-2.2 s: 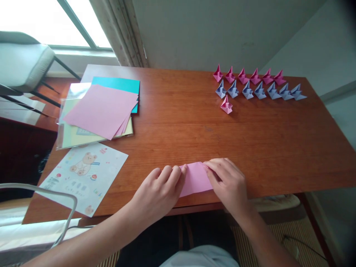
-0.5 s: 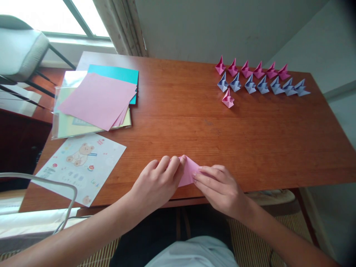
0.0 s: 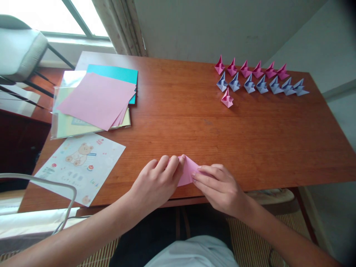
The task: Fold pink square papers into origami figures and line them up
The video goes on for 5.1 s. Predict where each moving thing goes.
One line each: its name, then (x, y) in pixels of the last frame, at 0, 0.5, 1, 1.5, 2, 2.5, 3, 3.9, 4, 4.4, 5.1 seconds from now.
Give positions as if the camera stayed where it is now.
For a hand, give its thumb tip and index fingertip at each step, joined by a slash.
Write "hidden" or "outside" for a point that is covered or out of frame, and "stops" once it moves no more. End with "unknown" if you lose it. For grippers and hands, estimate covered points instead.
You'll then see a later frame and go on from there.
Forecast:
pink folded origami paper: (187, 171) (187, 168) (187, 169) (187, 169) (189, 170) (190, 170) (190, 171) (183, 173) (183, 172) (191, 151) (188, 165)
left hand: (174, 170)/(183, 157) (182, 186)/(188, 172) (181, 186)/(188, 171) (187, 190)/(190, 170) (189, 193)/(188, 170) (189, 191)/(189, 170) (189, 190)/(189, 171) (171, 162)/(167, 163) (172, 161)/(171, 165) (168, 157)/(170, 152) (185, 166)/(186, 172)
right hand: (201, 185)/(192, 183) (200, 186)/(192, 183) (201, 186)/(192, 183) (200, 185)/(192, 182) (197, 161)/(195, 163) (187, 152)/(195, 156) (217, 173)/(225, 175) (195, 171)/(193, 160) (194, 172)/(196, 160) (212, 165)/(207, 161) (210, 157)/(214, 137)

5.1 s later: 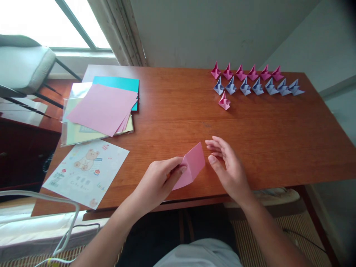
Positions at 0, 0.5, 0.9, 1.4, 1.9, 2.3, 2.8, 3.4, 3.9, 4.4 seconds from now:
left hand: (186, 168)/(188, 174) (177, 164)/(185, 151) (176, 168)/(184, 155) (175, 167)/(183, 154) (176, 167)/(184, 154) (180, 170)/(184, 153) (185, 170)/(185, 153) (183, 172)/(187, 166) stops
right hand: (210, 158)/(213, 139) (208, 152)/(204, 151) (206, 152)/(201, 150) (205, 163)/(196, 157) (202, 175)/(195, 170) (202, 175)/(195, 173) (194, 172)/(186, 166) (203, 174)/(191, 167) (200, 177)/(192, 174) (200, 177)/(192, 175)

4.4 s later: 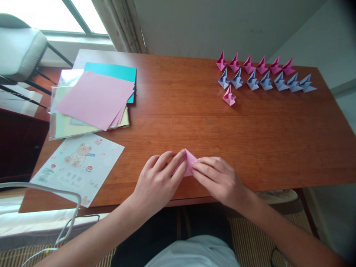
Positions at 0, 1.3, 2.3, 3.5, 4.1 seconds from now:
right hand: (199, 176)/(191, 174) (198, 176)/(191, 174) (199, 177)/(190, 175) (189, 149)/(196, 150) (201, 158)/(208, 158)

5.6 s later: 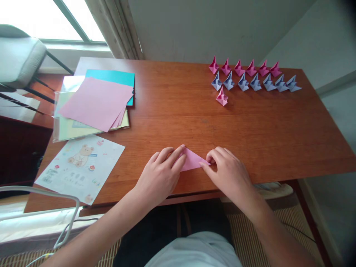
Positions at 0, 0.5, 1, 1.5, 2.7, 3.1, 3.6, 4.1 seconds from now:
left hand: (177, 168)/(185, 156) (181, 167)/(188, 155) (182, 169)/(188, 154) (191, 168)/(193, 144) (196, 171)/(195, 148) (197, 174)/(196, 148) (194, 172)/(194, 148) (193, 169)/(193, 148)
right hand: (204, 162)/(210, 166) (202, 159)/(205, 159) (199, 158)/(201, 161) (199, 153)/(199, 151) (193, 163)/(192, 149) (191, 168)/(191, 149) (193, 167)/(191, 148) (193, 170)/(191, 144)

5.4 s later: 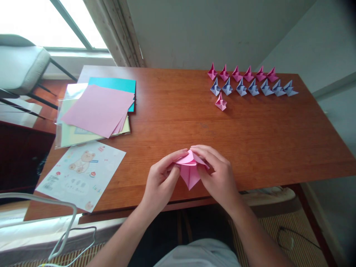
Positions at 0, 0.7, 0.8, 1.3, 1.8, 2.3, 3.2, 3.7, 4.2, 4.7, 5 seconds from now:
pink folded origami paper: (190, 168) (193, 182) (193, 182) (193, 173) (191, 174) (189, 176) (197, 185) (198, 186) (200, 187) (193, 176) (193, 176)
left hand: (183, 165)/(189, 155) (194, 169)/(193, 159) (194, 170)/(192, 159) (191, 173)/(185, 158) (187, 173)/(184, 158) (182, 168)/(180, 158) (182, 163)/(184, 162) (183, 163)/(185, 164) (196, 185)/(196, 169) (189, 178)/(190, 169) (190, 179)/(191, 170)
right hand: (201, 163)/(189, 152) (196, 173)/(184, 165) (198, 173)/(185, 163) (214, 170)/(205, 161) (205, 171)/(201, 168) (207, 176)/(198, 167) (207, 174)/(198, 168) (211, 175)/(202, 170) (213, 178)/(207, 173) (214, 180)/(206, 173) (201, 182)/(199, 175)

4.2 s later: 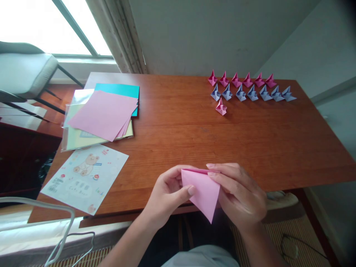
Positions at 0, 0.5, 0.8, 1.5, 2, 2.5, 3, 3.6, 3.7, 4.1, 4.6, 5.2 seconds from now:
pink folded origami paper: (202, 191) (195, 179) (194, 179) (192, 181) (193, 182) (196, 183) (195, 185) (191, 183) (191, 183) (189, 181) (190, 182) (194, 184)
left hand: (198, 188)/(198, 172) (191, 181)/(192, 172) (192, 183)/(193, 173) (193, 181)/(193, 179) (195, 181)/(196, 181) (196, 182)/(196, 185) (194, 179)/(193, 185) (190, 174)/(192, 177) (190, 174)/(192, 177) (187, 171)/(188, 178) (189, 168)/(186, 180) (190, 173)/(189, 184)
right hand: (214, 181)/(208, 176) (215, 184)/(207, 176) (202, 186)/(200, 179) (199, 180)/(196, 181) (197, 175)/(194, 177) (194, 175)/(194, 179) (197, 174)/(196, 176) (195, 175)/(194, 178) (195, 174)/(193, 177) (200, 172)/(200, 177) (198, 174)/(197, 172) (198, 167)/(195, 169)

